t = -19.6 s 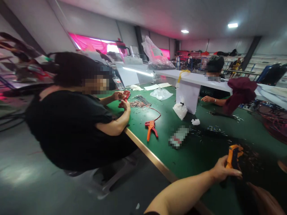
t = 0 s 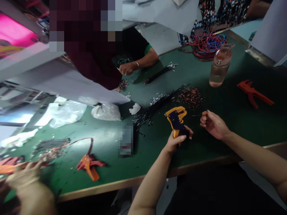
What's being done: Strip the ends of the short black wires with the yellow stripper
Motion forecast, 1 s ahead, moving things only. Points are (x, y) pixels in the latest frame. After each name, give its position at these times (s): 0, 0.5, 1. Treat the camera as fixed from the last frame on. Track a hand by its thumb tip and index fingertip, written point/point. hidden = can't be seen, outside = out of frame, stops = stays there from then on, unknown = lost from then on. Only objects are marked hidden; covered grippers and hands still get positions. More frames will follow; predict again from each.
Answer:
short black wire: (200, 115) (193, 122) (195, 120)
left hand: (186, 138)/(189, 130) (185, 135)/(188, 125) (189, 133)/(189, 120)
right hand: (205, 110)/(203, 114) (196, 122)/(191, 123) (195, 122)/(193, 120)

